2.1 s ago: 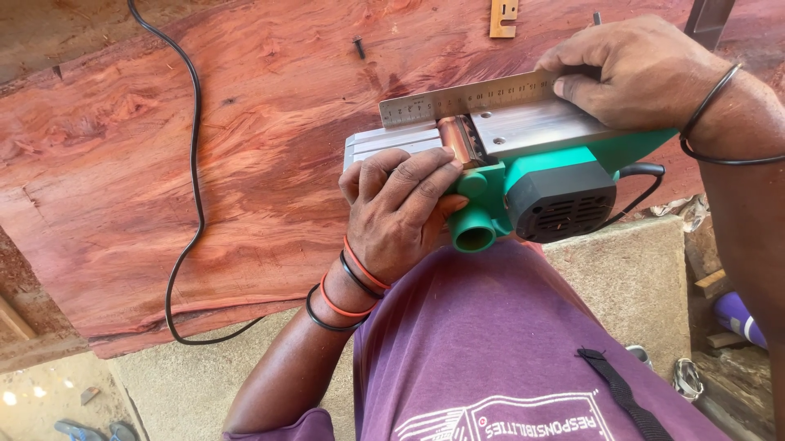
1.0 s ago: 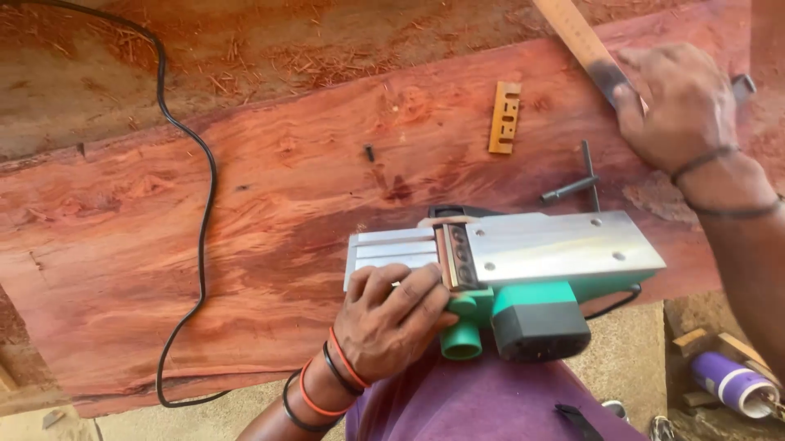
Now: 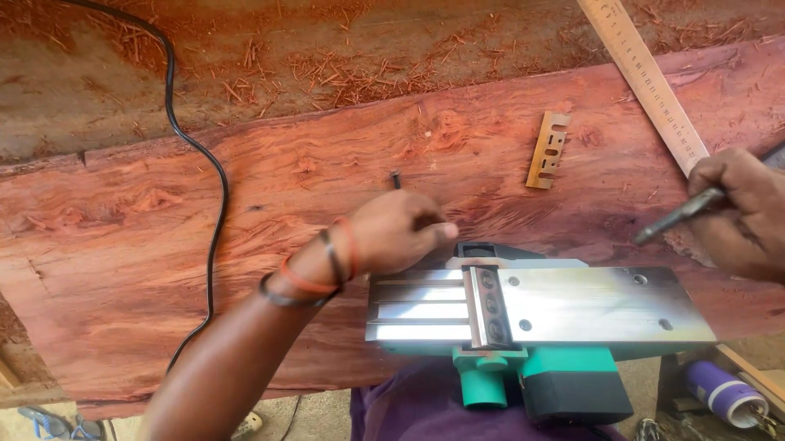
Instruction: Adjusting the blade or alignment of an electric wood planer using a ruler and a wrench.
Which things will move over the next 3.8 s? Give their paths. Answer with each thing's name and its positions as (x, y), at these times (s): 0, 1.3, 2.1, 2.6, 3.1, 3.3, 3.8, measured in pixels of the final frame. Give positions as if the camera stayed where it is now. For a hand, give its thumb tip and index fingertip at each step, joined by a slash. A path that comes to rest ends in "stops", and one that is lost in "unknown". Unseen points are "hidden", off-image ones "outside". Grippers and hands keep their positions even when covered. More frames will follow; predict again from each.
T-handle socket wrench: (693, 208) (501, 272) (497, 274) (492, 272) stops
left hand: (453, 232)/(440, 234) (476, 254)/(442, 257) (476, 251)/(439, 264) (479, 254)/(434, 263) stops
right hand: (691, 216)/(703, 203) (538, 285)/(498, 275) (534, 292)/(505, 267) (528, 288)/(503, 261) (521, 286)/(502, 256) (516, 288)/(499, 255) (509, 282)/(498, 253)

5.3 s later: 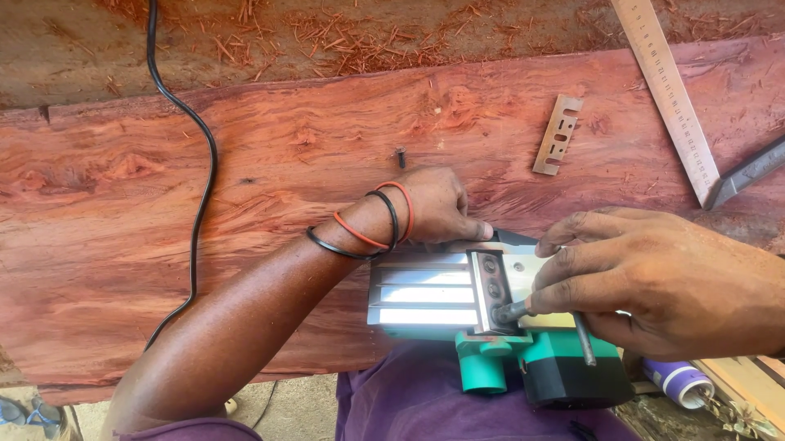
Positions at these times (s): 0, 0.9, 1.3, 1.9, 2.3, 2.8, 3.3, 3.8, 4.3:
green electric wood planer: (527, 316) (522, 314) (522, 315) (524, 315) (523, 315) (522, 315) (524, 315) (525, 299) (526, 288)
T-handle socket wrench: (546, 305) (549, 301) (536, 301) (536, 300) (533, 300) (533, 299) (536, 297) (565, 200) (589, 187)
left hand: (492, 235)/(445, 243) (489, 232)/(446, 239) (489, 231)/(447, 240) (490, 230)/(445, 237) (489, 230)/(444, 237) (489, 228)/(444, 237) (488, 227)/(445, 236) (485, 220)/(457, 228) (497, 216)/(457, 222)
right hand: (584, 326)/(533, 307) (600, 334)/(519, 316) (597, 328)/(524, 287) (584, 324)/(531, 273) (567, 321)/(538, 272) (565, 317)/(531, 270) (572, 310)/(540, 277) (597, 232)/(564, 204) (618, 210)/(577, 191)

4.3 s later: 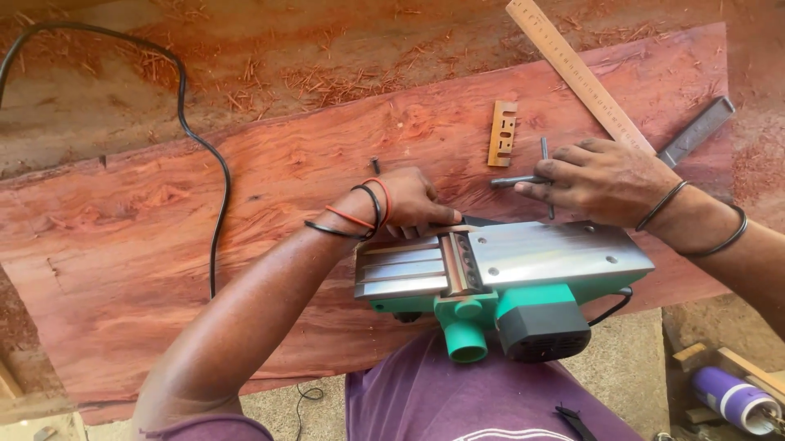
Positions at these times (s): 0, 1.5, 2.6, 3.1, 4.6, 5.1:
steel try square ruler: (596, 98) (547, 240) (533, 235) (531, 232) stops
T-handle socket wrench: (530, 180) (535, 197) stops
left hand: (459, 217)/(429, 230) (449, 224)/(431, 224) (445, 221)/(432, 221) (447, 221)/(432, 220) (447, 219)/(433, 215) (446, 217)/(431, 213)
right hand: (559, 196)/(521, 185) (561, 248)/(541, 224) (561, 242)/(542, 221) (559, 242)/(541, 220) (558, 235)/(536, 214) (557, 233)/(535, 211)

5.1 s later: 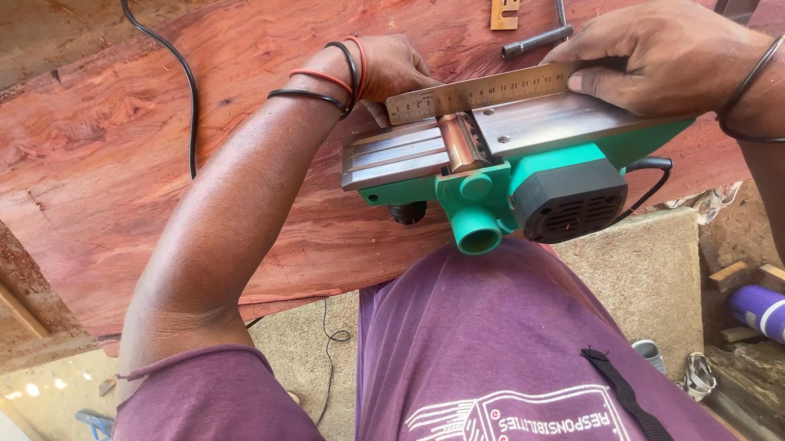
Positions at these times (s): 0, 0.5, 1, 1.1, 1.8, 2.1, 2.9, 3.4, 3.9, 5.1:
steel try square ruler: (545, 81) (544, 80) (546, 80) (546, 80) (545, 80) (544, 79) (544, 81) (544, 80) (544, 80) (568, 106)
right hand: (578, 81)/(551, 61) (578, 81)/(549, 61) (580, 79)/(549, 62) (579, 80)/(549, 62) (577, 79)/(546, 63) (576, 80)/(547, 61) (577, 82)/(543, 64) (574, 81)/(545, 61) (576, 82)/(546, 61) (612, 111)/(580, 87)

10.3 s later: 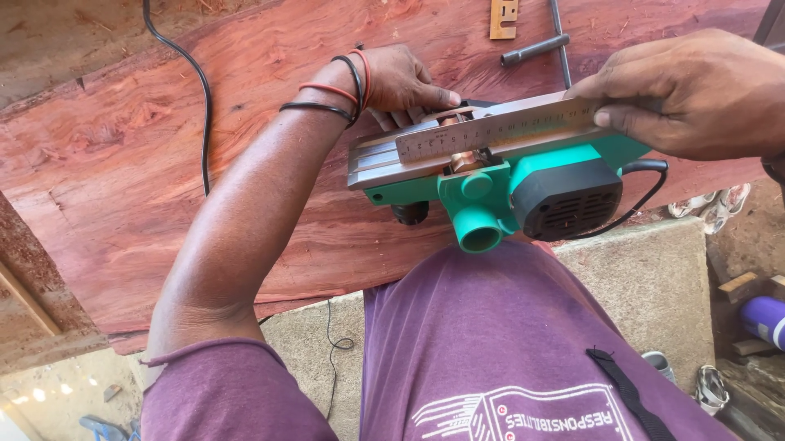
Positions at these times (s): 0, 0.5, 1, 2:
steel try square ruler: (573, 115) (580, 89) outside outside
T-handle socket wrench: (547, 45) (547, 45) (547, 45) (495, 95)
left hand: (459, 100)/(434, 114) (458, 101)/(437, 112) (457, 95)/(434, 112) (445, 111)/(424, 132)
right hand: (606, 120)/(579, 100) (619, 96)/(593, 67) outside (537, 78)/(485, 70)

